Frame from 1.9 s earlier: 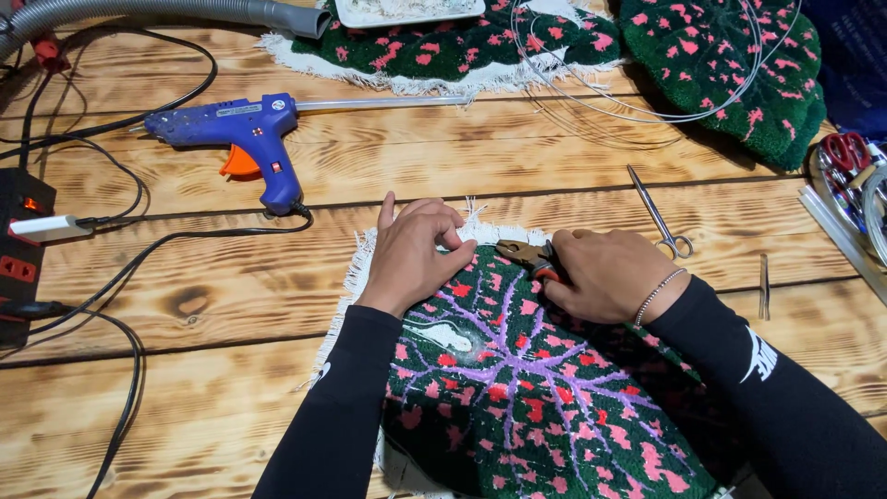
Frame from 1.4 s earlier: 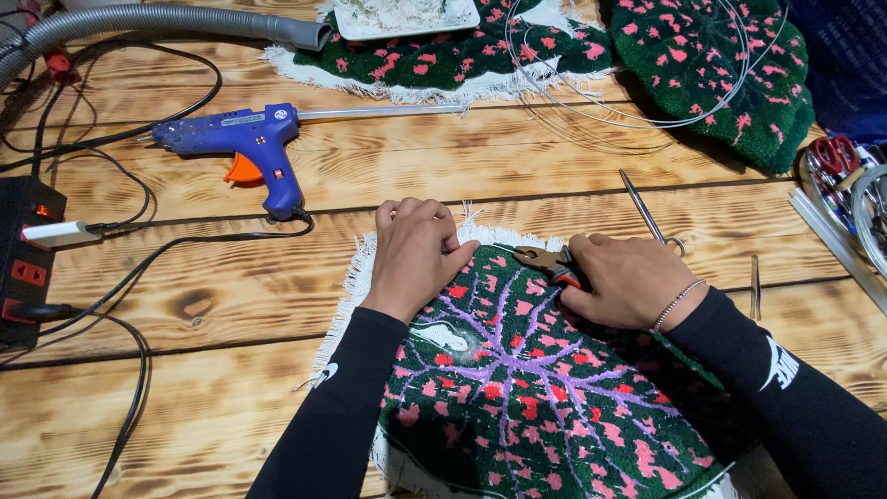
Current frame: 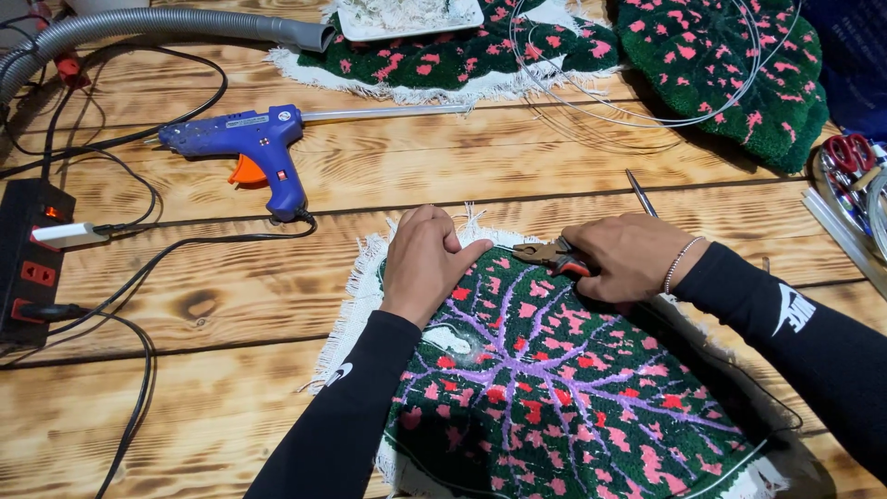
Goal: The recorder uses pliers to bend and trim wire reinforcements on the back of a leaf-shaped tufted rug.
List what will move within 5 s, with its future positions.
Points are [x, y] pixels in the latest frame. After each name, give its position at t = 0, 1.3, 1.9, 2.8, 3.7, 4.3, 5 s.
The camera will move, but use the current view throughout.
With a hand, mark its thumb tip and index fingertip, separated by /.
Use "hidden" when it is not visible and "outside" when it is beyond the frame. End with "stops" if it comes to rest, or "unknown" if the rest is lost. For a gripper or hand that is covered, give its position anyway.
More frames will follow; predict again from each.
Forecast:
red-handled pliers: [553, 256] [568, 253] [603, 263] [600, 281] [627, 294] [642, 303] [632, 342]
leaf-shaped wire frame: [506, 248] [517, 250] [538, 252] [537, 253] [536, 256] stops
left hand: [487, 247]/[440, 259] [487, 247]/[442, 261] [486, 244]/[444, 260] [460, 216]/[453, 252] [382, 167]/[409, 186] [501, 328]/[453, 250] [490, 322]/[441, 247]
right hand: [581, 286]/[583, 254] [596, 278]/[608, 250] [629, 294]/[638, 255] [617, 311]/[642, 281] [641, 331]/[657, 300] [655, 337]/[656, 286] [645, 369]/[617, 302]

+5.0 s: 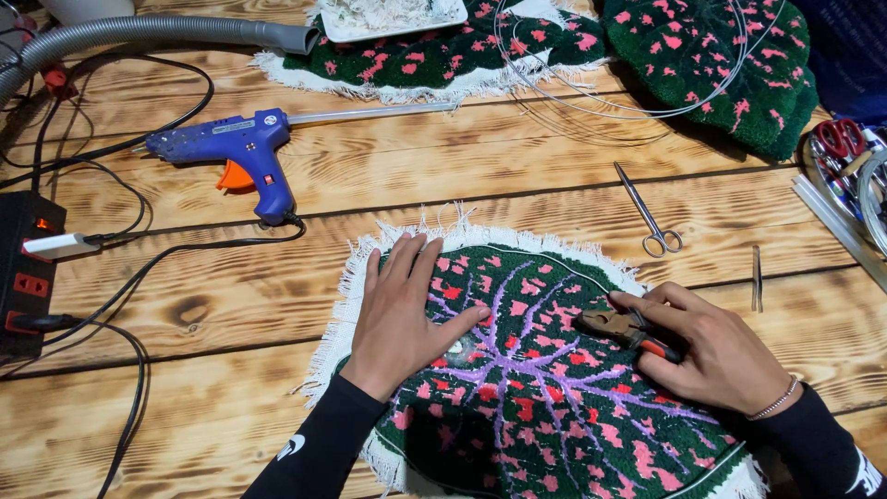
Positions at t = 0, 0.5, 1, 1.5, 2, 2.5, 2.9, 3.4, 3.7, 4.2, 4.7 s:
red-handled pliers: [626, 330] [625, 329] [629, 330] [628, 329] [625, 325] [626, 326] [628, 272] [541, 245] [537, 248] [536, 241] [534, 252]
leaf-shaped wire frame: [532, 252] [526, 252] [525, 253] [524, 253] [520, 250] [521, 253] [522, 251] [502, 243] [496, 246] stops
left hand: [484, 314]/[433, 242] [380, 248]/[381, 219] [472, 313]/[417, 250] [474, 314]/[416, 256] [381, 254]/[379, 223] [488, 319]/[441, 249] [490, 315]/[439, 250] [490, 313]/[431, 247] [484, 310]/[432, 249] stops
right hand: [640, 356]/[610, 290] [638, 356]/[605, 294] [640, 356]/[608, 292] [638, 355]/[607, 294] [635, 354]/[608, 295] [638, 354]/[603, 293] [647, 300]/[632, 253] [573, 253]/[566, 241] [562, 279]/[567, 238] [574, 260]/[563, 233] [563, 285]/[575, 260]

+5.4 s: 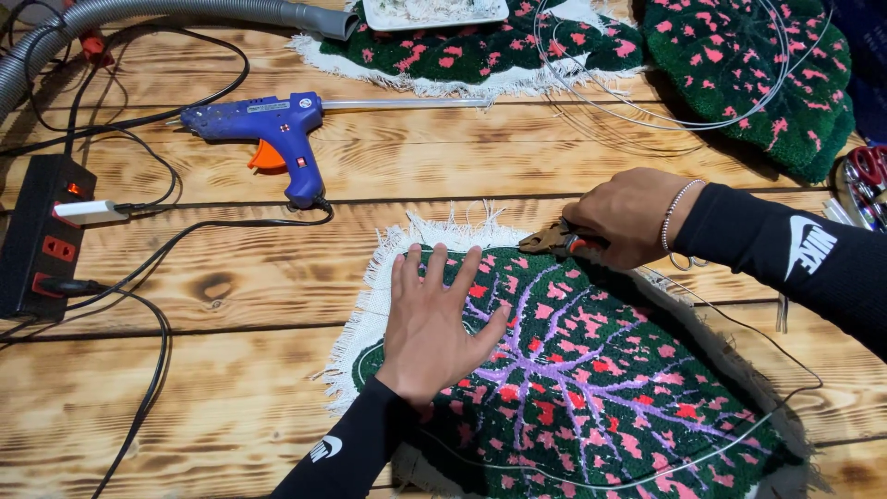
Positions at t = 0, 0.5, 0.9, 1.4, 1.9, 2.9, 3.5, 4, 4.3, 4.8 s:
red-handled pliers: [559, 240] [569, 241] [570, 239] [572, 241] [569, 241] [585, 263] [581, 262] [577, 276] [581, 283] [614, 278]
leaf-shaped wire frame: [517, 248] [524, 248] [527, 249] [530, 250] [528, 250] [540, 254] [537, 255] [538, 258] [539, 262] [558, 265]
left hand: [505, 312]/[472, 248] [507, 310]/[487, 238] [507, 310]/[495, 241] [506, 310]/[504, 242] [506, 311]/[501, 242] [507, 313]/[501, 247] [506, 313]/[502, 245] [507, 315]/[502, 246] [503, 315]/[504, 244] [533, 321]/[539, 256]
right hand: [598, 255]/[596, 233] [603, 258]/[600, 230] [594, 251]/[595, 225] [601, 255]/[592, 230] [595, 251]/[607, 232] [602, 286]/[633, 264] [583, 288]/[623, 270] [572, 299]/[615, 282] [572, 307]/[616, 293] [645, 295]/[643, 292]

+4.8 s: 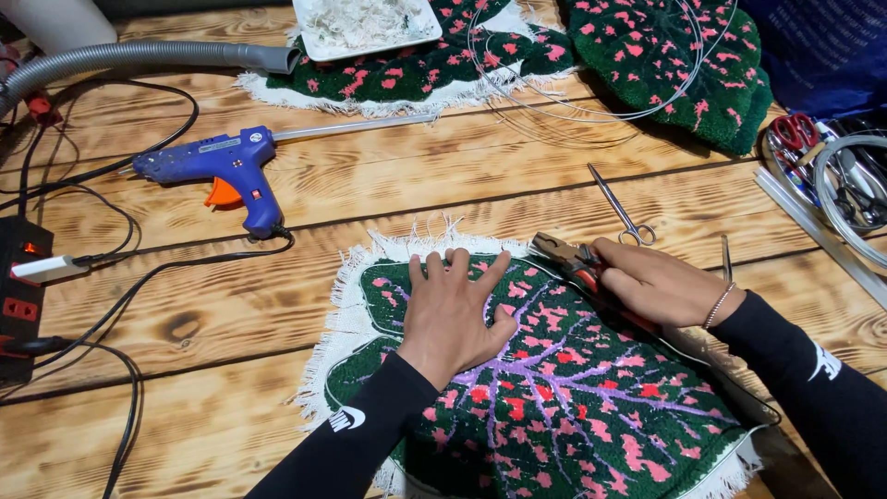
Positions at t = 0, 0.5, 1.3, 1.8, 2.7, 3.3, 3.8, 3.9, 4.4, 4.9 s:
red-handled pliers: [575, 263] [568, 277] [569, 260] [565, 261] [554, 248] [564, 248] [559, 259] [561, 262] [580, 267] [583, 280]
leaf-shaped wire frame: [521, 258] [523, 259] [524, 259] [520, 260] [519, 259] [526, 259] [524, 262] [524, 263] [535, 262] [541, 265]
right hand: [604, 275]/[604, 273] [591, 322]/[598, 273] [601, 283]/[591, 245] [596, 289]/[590, 255] [593, 260]/[570, 230] [592, 263]/[599, 232] [586, 275]/[607, 249] [586, 281]/[607, 255] [601, 289]/[619, 259] [596, 303]/[624, 281]

